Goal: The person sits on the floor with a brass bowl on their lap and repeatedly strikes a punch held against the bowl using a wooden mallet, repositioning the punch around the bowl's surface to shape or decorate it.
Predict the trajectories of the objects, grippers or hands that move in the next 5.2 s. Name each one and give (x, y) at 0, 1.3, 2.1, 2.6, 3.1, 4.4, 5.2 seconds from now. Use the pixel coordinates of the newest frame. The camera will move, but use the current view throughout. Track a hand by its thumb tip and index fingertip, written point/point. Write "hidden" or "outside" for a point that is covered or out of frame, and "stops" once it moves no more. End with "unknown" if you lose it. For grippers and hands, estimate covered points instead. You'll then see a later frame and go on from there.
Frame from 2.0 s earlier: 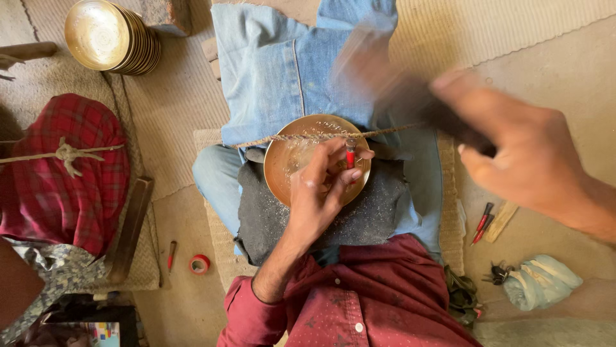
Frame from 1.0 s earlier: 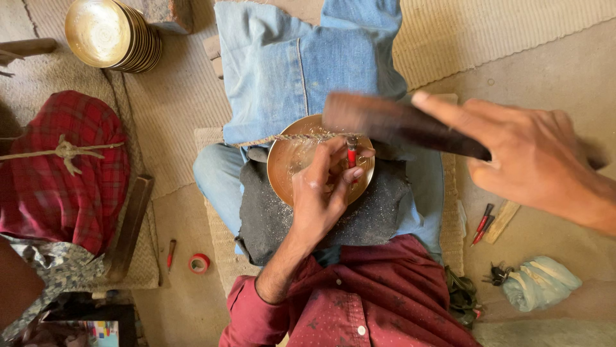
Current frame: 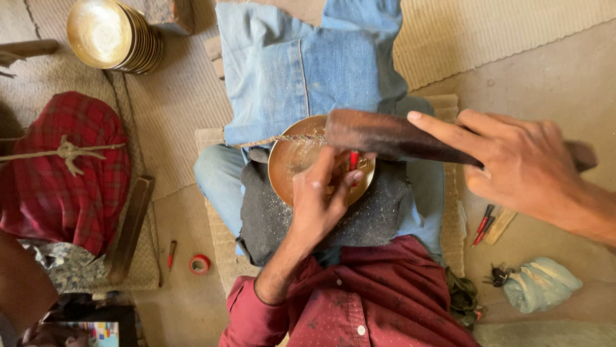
dark wooden mallet: (457, 143) (467, 140) (465, 147) (472, 137) (467, 137) (432, 130) (434, 133)
red-taped metal punch: (354, 159) (354, 157) (355, 161) (278, 175) (310, 155) (336, 151) (338, 151)
left hand: (356, 173)/(350, 148) (359, 170)/(351, 143) (355, 174)/(351, 145) (294, 177)/(266, 166) (323, 163)/(301, 138) (340, 163)/(333, 139) (342, 161)/(335, 137)
right hand: (486, 162)/(425, 119) (489, 167)/(442, 111) (492, 165)/(435, 124) (412, 183)/(423, 159) (427, 197)/(444, 170) (458, 155)/(410, 126) (454, 161)/(431, 95)

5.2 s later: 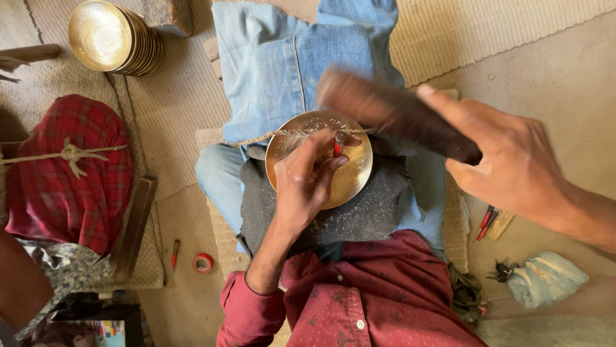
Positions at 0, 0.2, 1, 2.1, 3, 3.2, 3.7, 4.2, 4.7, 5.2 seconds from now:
dark wooden mallet: (433, 127) (434, 126) (428, 138) (433, 135) (405, 118) (410, 124) (426, 145) (485, 137) (386, 99) (365, 116)
red-taped metal punch: (338, 147) (338, 148) (315, 161) (312, 160) (314, 163) (311, 163) (304, 170) (239, 171) (269, 144) (276, 137)
left hand: (342, 158)/(334, 134) (341, 160)/(333, 134) (318, 168)/(304, 146) (317, 167)/(300, 148) (315, 173)/(305, 152) (313, 171)/(300, 151) (313, 172)/(296, 155) (253, 175)/(226, 161) (267, 154)/(264, 127) (276, 150)/(269, 125)
right hand: (455, 156)/(429, 89) (455, 154)/(429, 90) (451, 149)/(405, 109) (453, 146)/(385, 108) (439, 150)/(402, 75) (436, 147)/(396, 87) (459, 159)/(393, 124) (421, 175)/(433, 160) (384, 152)/(402, 132) (375, 170)/(390, 148)

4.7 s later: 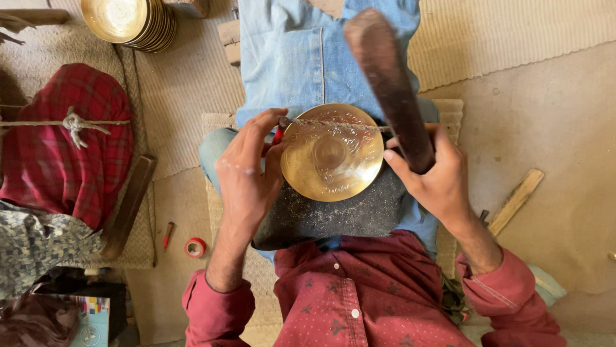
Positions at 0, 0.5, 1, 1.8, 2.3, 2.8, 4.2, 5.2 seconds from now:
dark wooden mallet: (397, 101) (373, 116) (381, 99) (448, 154) (418, 139) (405, 124) (408, 112) (406, 137)
red-taped metal punch: (278, 134) (285, 128) (286, 125) (318, 162) (324, 165) (320, 162) (317, 164) (311, 162)
left hand: (275, 144)/(276, 116) (283, 141)/(281, 115) (287, 136)/(282, 111) (331, 170)/(309, 148) (331, 173)/(318, 151) (325, 173)/(313, 149) (326, 173)/(308, 149) (318, 173)/(302, 151)
right hand: (389, 153)/(409, 136) (377, 171)/(395, 150) (382, 157)/(400, 136) (423, 182)/(447, 174) (416, 172)/(435, 115) (418, 169)/(409, 99) (432, 145)/(403, 76) (424, 151)/(375, 106)

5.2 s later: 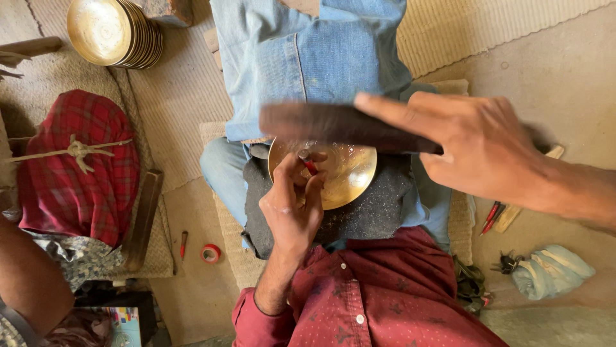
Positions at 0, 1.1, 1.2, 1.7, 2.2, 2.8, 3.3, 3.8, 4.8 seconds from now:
dark wooden mallet: (404, 131) (391, 115) (412, 136) (413, 127) (414, 139) (401, 127) (404, 132) (390, 109) (393, 126)
right hand: (425, 143)/(367, 103) (429, 143)/(380, 76) (449, 151)/(385, 114) (443, 132)/(369, 106) (437, 137)/(359, 126) (429, 139)/(364, 98) (431, 143)/(372, 99) (418, 140)/(391, 75) (427, 150)/(386, 95)

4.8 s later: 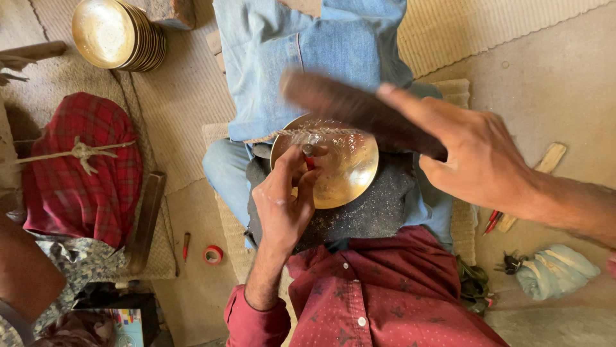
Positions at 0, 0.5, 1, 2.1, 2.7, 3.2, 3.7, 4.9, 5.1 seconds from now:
dark wooden mallet: (395, 125) (413, 134) (407, 125) (437, 96) (448, 117) (445, 114) (425, 101) (438, 122) (441, 124)
red-taped metal punch: (310, 160) (310, 160) (307, 161) (336, 144) (342, 147) (344, 146) (345, 147) (341, 148) (342, 151)
left hand: (312, 173)/(301, 150) (308, 170)/(303, 149) (311, 170)/(299, 150) (348, 152)/(326, 128) (351, 154)/(335, 136) (353, 153)/(338, 130) (351, 154)/(336, 130) (347, 158)/(333, 142) (348, 157)/(335, 143)
right hand: (429, 149)/(388, 94) (446, 137)/(387, 108) (432, 141)/(392, 86) (444, 153)/(472, 85) (463, 132)/(399, 100) (471, 133)/(415, 78) (459, 136)/(421, 63) (468, 130)/(399, 107) (463, 125)/(398, 107)

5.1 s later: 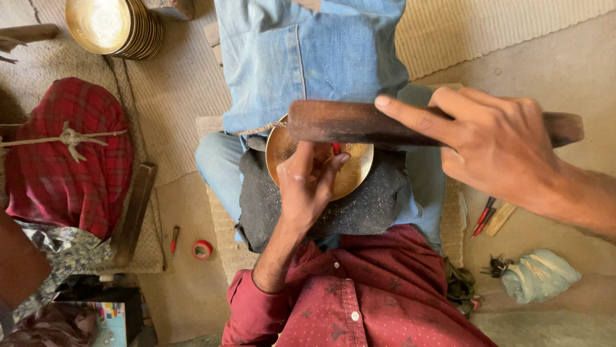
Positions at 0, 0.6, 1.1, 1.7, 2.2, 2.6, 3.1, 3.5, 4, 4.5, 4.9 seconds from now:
dark wooden mallet: (435, 125) (439, 125) (439, 121) (429, 127) (413, 89) (414, 93) (432, 122) (458, 69) (433, 132) (411, 103) (413, 112)
right hand: (456, 128)/(393, 107) (462, 136)/(394, 103) (467, 135)/(402, 96) (452, 139)/(395, 93) (440, 142)/(436, 57) (446, 142)/(429, 57) (459, 126)/(406, 100) (440, 137)/(478, 49) (453, 134)/(396, 111) (464, 140)/(405, 109) (444, 140)/(410, 88)

